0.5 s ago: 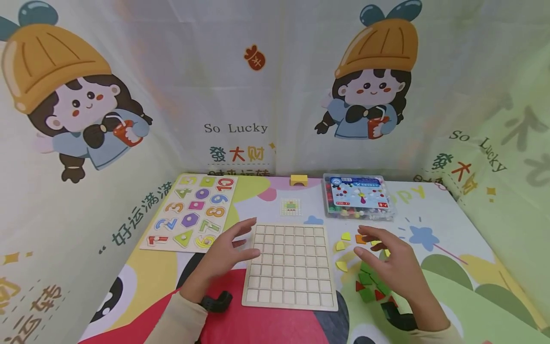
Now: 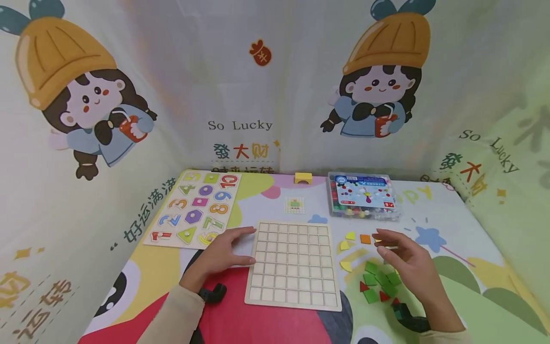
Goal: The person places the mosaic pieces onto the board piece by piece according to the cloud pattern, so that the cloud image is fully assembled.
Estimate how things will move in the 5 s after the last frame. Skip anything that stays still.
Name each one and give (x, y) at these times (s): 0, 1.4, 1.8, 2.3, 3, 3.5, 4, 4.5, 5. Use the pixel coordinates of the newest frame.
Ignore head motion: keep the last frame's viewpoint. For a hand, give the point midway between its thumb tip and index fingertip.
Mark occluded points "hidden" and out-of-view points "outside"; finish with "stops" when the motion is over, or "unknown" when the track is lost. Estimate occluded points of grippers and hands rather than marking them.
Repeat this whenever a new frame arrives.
orange square tile: (365, 239) (365, 239) (365, 239) (365, 239) (365, 239) (365, 238) (365, 239) (367, 240) (350, 234)
left hand: (255, 248) (255, 258) stops
right hand: (378, 242) (387, 242) (384, 239) (371, 239) (365, 241) (364, 242) (365, 243) (367, 245) (350, 236)

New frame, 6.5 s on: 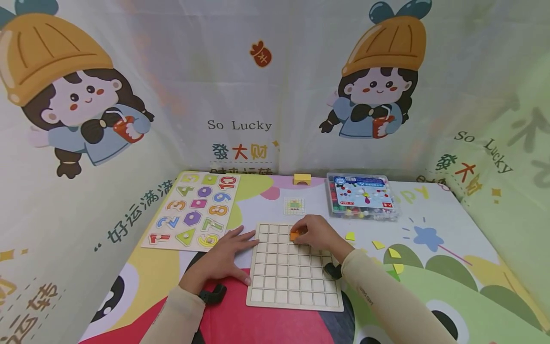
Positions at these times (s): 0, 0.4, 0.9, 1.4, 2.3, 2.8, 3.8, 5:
right hand: (292, 240) (291, 241) (292, 242) (291, 242) (291, 242) (312, 235) (379, 245) (379, 250)

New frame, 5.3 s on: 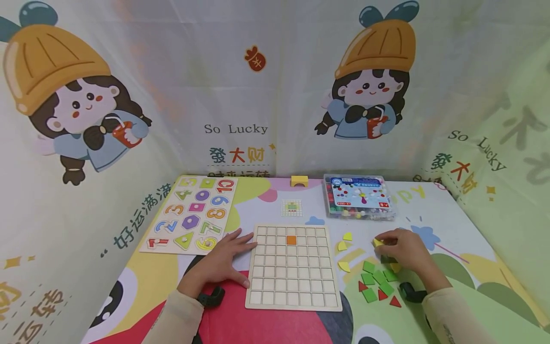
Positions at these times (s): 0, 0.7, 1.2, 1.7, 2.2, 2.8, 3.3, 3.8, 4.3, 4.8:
yellow quarter-circle tile: (377, 243) (351, 232) (322, 230) (302, 235) (301, 238) stops
right hand: (378, 248) (350, 236) (319, 233) (300, 241) (298, 243) (298, 244) (297, 245) (298, 243) (332, 231) (386, 243)

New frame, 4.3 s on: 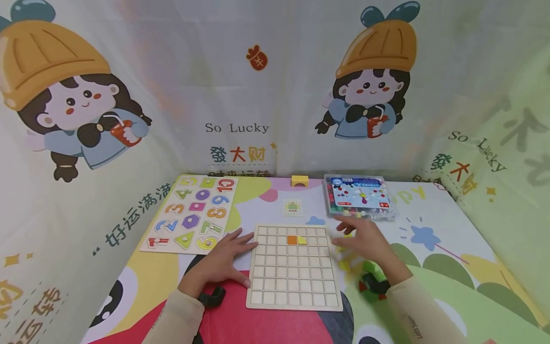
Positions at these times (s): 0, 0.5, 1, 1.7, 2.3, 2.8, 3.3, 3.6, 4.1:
yellow quarter-circle tile: (391, 252) (391, 252) (391, 252) (391, 252) (389, 247) (366, 237) (331, 238) (317, 245) (313, 247)
right hand: (334, 231) (387, 244) (391, 254) (391, 256) (390, 252) (364, 243) (329, 243) (316, 250) (310, 253)

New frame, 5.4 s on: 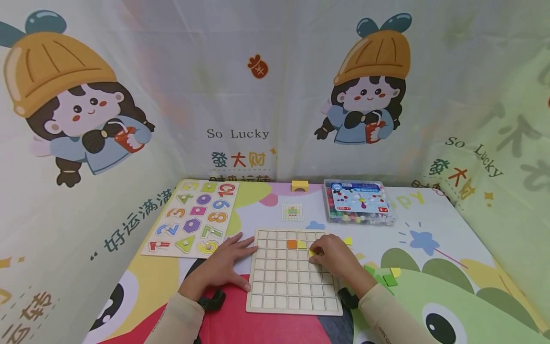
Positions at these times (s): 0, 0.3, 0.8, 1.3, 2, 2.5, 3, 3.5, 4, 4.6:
yellow quarter-circle tile: (395, 272) (395, 272) (395, 272) (395, 272) (395, 272) (396, 272) (397, 273) (396, 271) (383, 263) (332, 264)
right hand: (310, 260) (310, 260) (312, 261) (362, 258) (397, 278) (396, 278) (396, 278) (395, 278) (384, 269) (333, 270)

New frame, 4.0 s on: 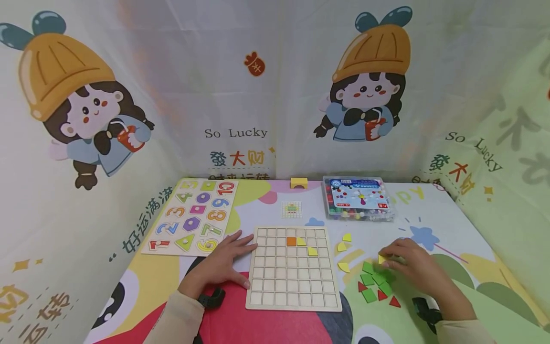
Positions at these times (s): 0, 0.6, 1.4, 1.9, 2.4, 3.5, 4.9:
yellow quarter-circle tile: (382, 259) (330, 260) (313, 261) stops
right hand: (382, 265) (332, 266) (312, 267) (312, 267) (312, 267) (330, 254) (347, 243)

